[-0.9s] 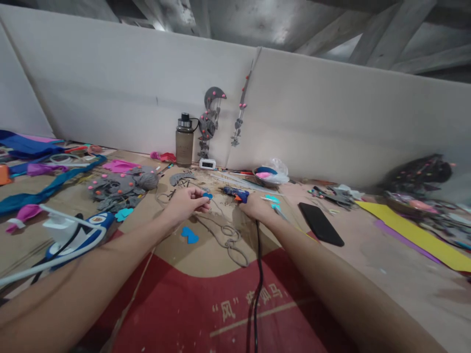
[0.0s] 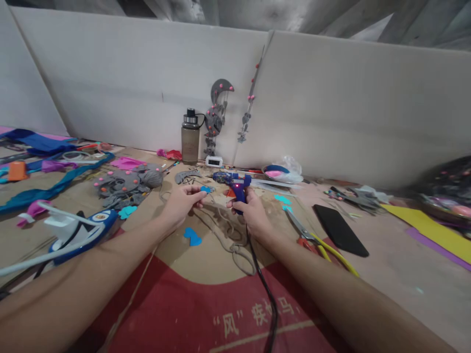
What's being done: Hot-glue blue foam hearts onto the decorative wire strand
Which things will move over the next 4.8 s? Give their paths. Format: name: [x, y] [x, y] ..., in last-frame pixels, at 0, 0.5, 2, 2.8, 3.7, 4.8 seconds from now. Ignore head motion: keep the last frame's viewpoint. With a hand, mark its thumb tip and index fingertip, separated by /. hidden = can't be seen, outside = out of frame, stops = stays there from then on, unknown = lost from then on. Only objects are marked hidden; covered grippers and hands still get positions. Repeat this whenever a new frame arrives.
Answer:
blue hot glue gun: [235, 182] hidden [231, 192] [232, 191] [231, 192] [240, 187]

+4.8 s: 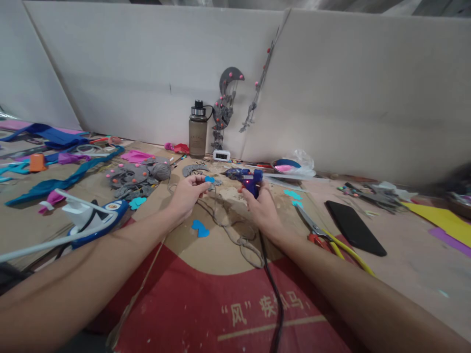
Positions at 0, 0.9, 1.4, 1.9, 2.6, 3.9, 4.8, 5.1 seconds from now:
blue foam heart on grey cord: [210, 179] [221, 185] [225, 189] [226, 191] [228, 192] [227, 195] stops
blue hot glue gun: [248, 179] [262, 188] stops
left hand: [214, 183]/[209, 183] [225, 187]/[219, 190] [230, 192]/[225, 192] [229, 193]/[225, 194] [231, 195]/[227, 196] [226, 196]/[224, 199] stops
right hand: [245, 187]/[247, 180] [221, 194]/[224, 186] [233, 187]/[234, 190] [233, 188]/[233, 190] [232, 188]/[232, 191] [234, 188]/[237, 200] [232, 190]/[231, 192] [229, 195]/[229, 192]

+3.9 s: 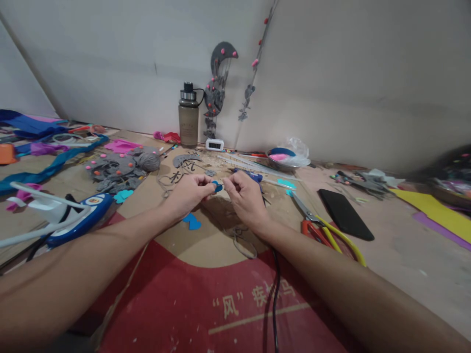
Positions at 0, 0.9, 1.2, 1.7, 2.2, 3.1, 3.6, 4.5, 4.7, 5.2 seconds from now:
right hand: [225, 179]/[228, 191] [223, 181]/[222, 183] [220, 186]/[220, 183] [222, 184]/[223, 183] [221, 186]/[223, 178] [226, 181]/[229, 191] [226, 181]/[230, 193] [224, 183]/[225, 193] stops

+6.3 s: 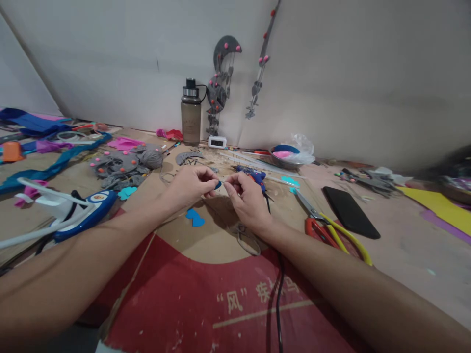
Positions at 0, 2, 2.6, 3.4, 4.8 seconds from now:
blue foam heart on grey cord: [218, 184] [197, 160] stops
blue hot glue gun: [256, 177] [249, 171] [247, 156] [234, 162] [228, 167]
left hand: [219, 182]/[218, 184] [201, 155]/[196, 159] stops
right hand: [226, 183]/[226, 186] [248, 181]/[252, 182] [241, 173]/[243, 165] [230, 180]/[228, 171] [227, 184]/[225, 177]

